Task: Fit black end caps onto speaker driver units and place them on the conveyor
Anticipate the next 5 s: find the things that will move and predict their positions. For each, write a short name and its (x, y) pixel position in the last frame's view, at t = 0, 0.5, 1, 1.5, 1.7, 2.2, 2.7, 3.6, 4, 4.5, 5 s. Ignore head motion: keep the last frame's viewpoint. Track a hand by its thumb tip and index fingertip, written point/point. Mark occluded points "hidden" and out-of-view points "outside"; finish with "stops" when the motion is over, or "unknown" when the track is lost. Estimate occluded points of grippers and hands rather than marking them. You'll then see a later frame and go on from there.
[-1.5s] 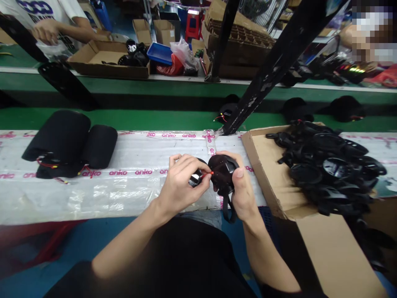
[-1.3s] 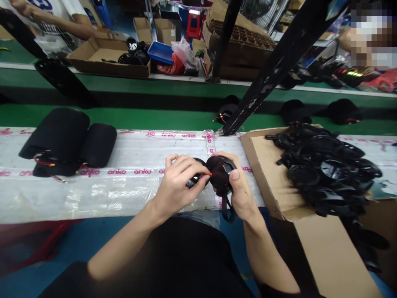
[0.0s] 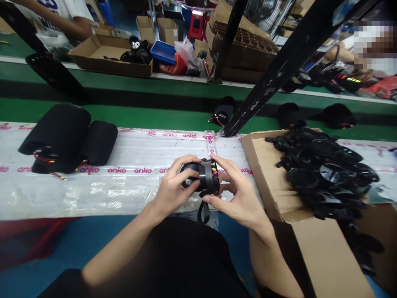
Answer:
black cylindrical speaker unit with wires: (192, 176) (196, 176) (199, 174) (195, 174) (197, 174) (199, 177) (189, 176) (166, 108) (157, 82) stops
black end cap with strap: (209, 177) (198, 172) (201, 171) (196, 169) (198, 170) (201, 175) (202, 170) (166, 90) (153, 62) stops
black cylindrical speaker unit with wires: (225, 111) (225, 111) (225, 111) (225, 111) (225, 111) (225, 111) (225, 111) (225, 111) (229, 87) (224, 157) (206, 181)
left hand: (199, 177)/(201, 179) (183, 170)/(192, 153) (183, 168)/(191, 160) (182, 169)/(185, 161) (184, 170)/(195, 158) (187, 170)/(198, 157) (187, 197)/(191, 158) unknown
right hand: (201, 196)/(209, 155) (188, 189)/(211, 159) (211, 179)/(216, 168) (208, 177)/(208, 165) (210, 177)/(209, 165) (210, 177)/(211, 164) (226, 180)/(222, 178) (224, 181)/(219, 182) (226, 182)/(219, 182) (205, 185)/(221, 147) (199, 199)/(215, 166)

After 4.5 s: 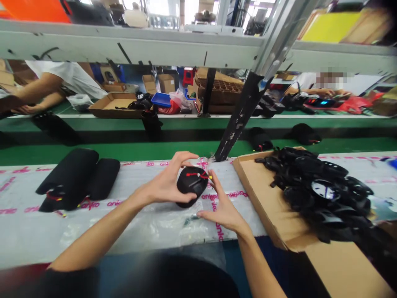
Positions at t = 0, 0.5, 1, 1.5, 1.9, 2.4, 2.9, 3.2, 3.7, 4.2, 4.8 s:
black cylindrical speaker unit with wires: (191, 185) (193, 206) (194, 206) (196, 206) (196, 206) (201, 205) (202, 204) (202, 205) (206, 204) (199, 204) (186, 199)
black end cap with strap: hidden hidden hidden hidden hidden hidden hidden hidden hidden (300, 198) (211, 210)
left hand: (194, 195)/(198, 156) (194, 222)/(187, 190) (193, 219)/(188, 191) (197, 192)/(193, 196) (193, 189)/(188, 192) (196, 192)/(187, 192) (198, 192)/(186, 199) (192, 190)/(184, 192) (201, 194)/(195, 198) (194, 230)/(188, 192) (183, 211)/(184, 191)
right hand: (199, 212)/(210, 172) (193, 227)/(206, 191) (198, 219)/(208, 199) (197, 217)/(205, 196) (197, 214)/(205, 194) (197, 213)/(205, 192) (198, 213)/(204, 192) (197, 213)/(204, 191) (197, 220)/(205, 189) (294, 199)/(294, 199) (219, 222)/(213, 214)

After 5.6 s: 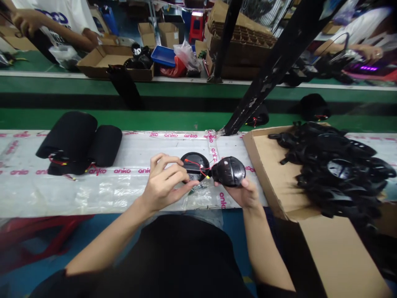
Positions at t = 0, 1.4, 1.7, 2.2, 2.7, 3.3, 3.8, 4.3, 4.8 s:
black end cap with strap: (230, 171) (226, 169) (226, 170) (220, 169) (221, 171) (219, 174) (214, 175) (193, 169) (193, 169)
left hand: (196, 179)/(186, 183) (209, 165)/(209, 165) (208, 164)/(209, 164) (209, 164)/(208, 164) (197, 172)/(202, 173) (203, 170)/(207, 170) (201, 171)/(202, 171) (174, 160)/(180, 154) (177, 170)/(182, 160)
right hand: (243, 178)/(225, 162) (234, 173)/(221, 151) (234, 177)/(224, 151) (219, 183)/(219, 152) (229, 179)/(217, 155) (218, 188)/(217, 155) (203, 196)/(214, 152) (186, 187)/(197, 153) (189, 191)/(195, 152)

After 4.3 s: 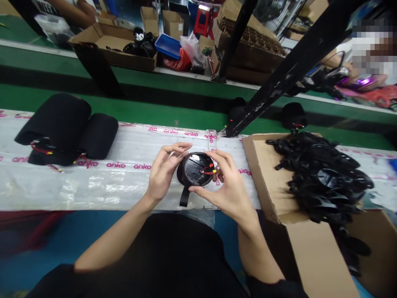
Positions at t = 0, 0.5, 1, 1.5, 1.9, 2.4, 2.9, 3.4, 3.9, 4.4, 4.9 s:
black cylindrical speaker unit with wires: (194, 172) (198, 170) (201, 171) (201, 168) (202, 172) (199, 176) (203, 173) (200, 176) (193, 171) (175, 84) (158, 79)
black end cap with strap: (198, 170) (201, 165) (206, 166) (207, 162) (207, 168) (205, 172) (210, 169) (205, 175) (201, 168) (175, 67) (152, 58)
left hand: (178, 158)/(184, 153) (181, 170)/(185, 159) (182, 168)/(186, 162) (184, 162)/(199, 154) (183, 164)/(197, 156) (178, 170)/(191, 157) (182, 162)/(196, 154) (189, 170)/(201, 152) (190, 194)/(195, 149) (179, 97)/(168, 82) (166, 97)/(157, 92)
right hand: (189, 188)/(202, 153) (191, 192)/(199, 151) (207, 182)/(210, 166) (206, 175)/(208, 159) (207, 179)/(210, 164) (204, 182)/(206, 165) (206, 175)/(210, 161) (198, 187)/(210, 162) (207, 181)/(213, 161) (222, 176)/(218, 176) (224, 175)/(219, 177)

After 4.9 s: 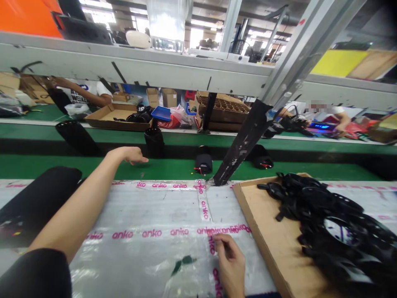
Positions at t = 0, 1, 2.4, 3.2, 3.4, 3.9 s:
black cylindrical speaker unit with wires: (203, 160) (179, 215) (189, 235) (188, 234) (188, 234) (185, 236)
left hand: (157, 155)/(149, 151) (189, 248)/(173, 195) (192, 233)/(200, 224) (183, 224)/(174, 230) (189, 225)/(178, 224) (192, 220)/(184, 230)
right hand: (219, 239)/(215, 240) (164, 255)/(198, 207) (223, 223)/(223, 203) (196, 226)/(196, 226) (198, 227)/(197, 228) (197, 237)/(201, 250)

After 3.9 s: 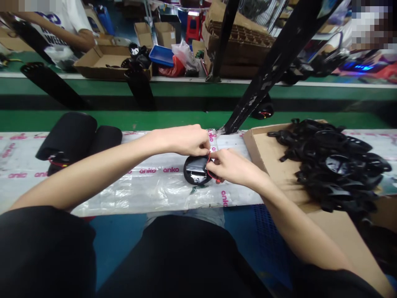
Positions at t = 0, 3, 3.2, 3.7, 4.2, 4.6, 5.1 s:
black cylindrical speaker unit with wires: (198, 170) (181, 169) (181, 170) (189, 174) (199, 176) (202, 172) (200, 173)
black end cap with strap: hidden (337, 179) (333, 178) (278, 143) (217, 176) (226, 167) (230, 168)
right hand: (211, 165)/(215, 173) (319, 184)/(317, 177) (313, 174)/(312, 178) (284, 152)/(285, 158) (230, 188)/(233, 180) (227, 171)/(221, 155) (240, 173)/(231, 150)

